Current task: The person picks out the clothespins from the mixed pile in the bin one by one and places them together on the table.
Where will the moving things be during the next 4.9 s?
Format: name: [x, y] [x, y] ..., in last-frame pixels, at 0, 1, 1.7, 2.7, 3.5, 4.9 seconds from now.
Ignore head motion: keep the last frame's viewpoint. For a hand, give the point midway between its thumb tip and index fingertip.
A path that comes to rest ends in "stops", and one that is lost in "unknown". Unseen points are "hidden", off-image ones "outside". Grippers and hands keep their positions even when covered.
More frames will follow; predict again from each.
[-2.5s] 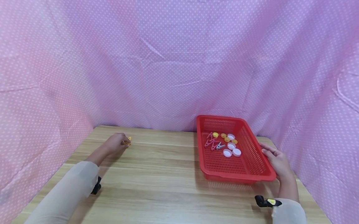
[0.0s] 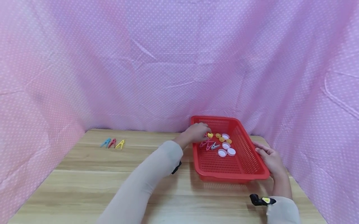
red clothespin: [204, 144] hidden hidden [214, 151] [212, 150] [212, 143]
red clothespin: [209, 146] hidden hidden [212, 158] stops
pale gray clothespin: [215, 146] [215, 146] [216, 148] [222, 156] stops
left hand: [209, 137] [216, 146] [213, 151] [213, 153] [210, 154] [212, 145]

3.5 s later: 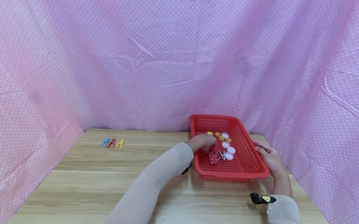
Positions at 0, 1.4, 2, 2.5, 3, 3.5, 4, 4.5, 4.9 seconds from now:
red clothespin: [211, 149] [212, 143] [201, 134] [182, 133] [158, 134] [138, 136] [131, 137] [131, 139] [131, 143]
left hand: [210, 153] [212, 144] [200, 137] [180, 135] [156, 137] [134, 139] [128, 139] [129, 142] [130, 148]

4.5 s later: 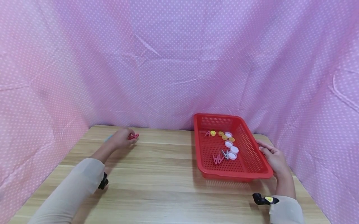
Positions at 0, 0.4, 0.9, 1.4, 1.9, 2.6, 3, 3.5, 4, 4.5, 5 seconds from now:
left hand: [132, 140] [133, 146] [132, 146] [132, 146] [131, 145] [135, 138] [152, 131] [178, 129] [202, 137] [216, 148] [218, 158]

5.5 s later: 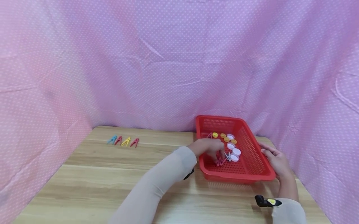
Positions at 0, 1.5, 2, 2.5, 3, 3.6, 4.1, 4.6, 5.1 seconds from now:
red clothespin: [218, 161] hidden [220, 153] [218, 144] [207, 137] [189, 135] [170, 137] [150, 141] [136, 144]

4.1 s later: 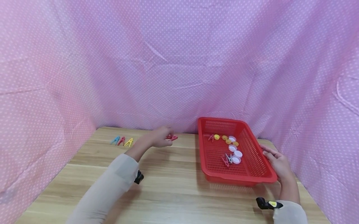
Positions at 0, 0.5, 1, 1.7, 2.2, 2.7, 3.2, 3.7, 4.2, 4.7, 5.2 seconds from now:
red clothespin: [172, 138] [153, 141] [139, 144] [127, 145] [120, 146] [112, 148] [109, 150] stops
left hand: [170, 141] [150, 145] [136, 148] [124, 149] [119, 149] [110, 151] [107, 154] [105, 154] [104, 154] [103, 152] [114, 143]

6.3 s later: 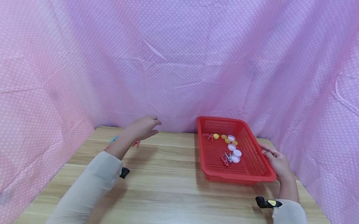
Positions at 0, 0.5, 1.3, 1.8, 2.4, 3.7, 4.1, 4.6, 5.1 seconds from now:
pale gray clothespin: [228, 157] [228, 157] [228, 157] [228, 157] [229, 160] [223, 159] [222, 158] [224, 155] [230, 145]
left hand: [157, 130] [179, 135] [217, 150] [225, 156] [228, 165] [221, 161] [220, 161] [222, 158] [228, 147]

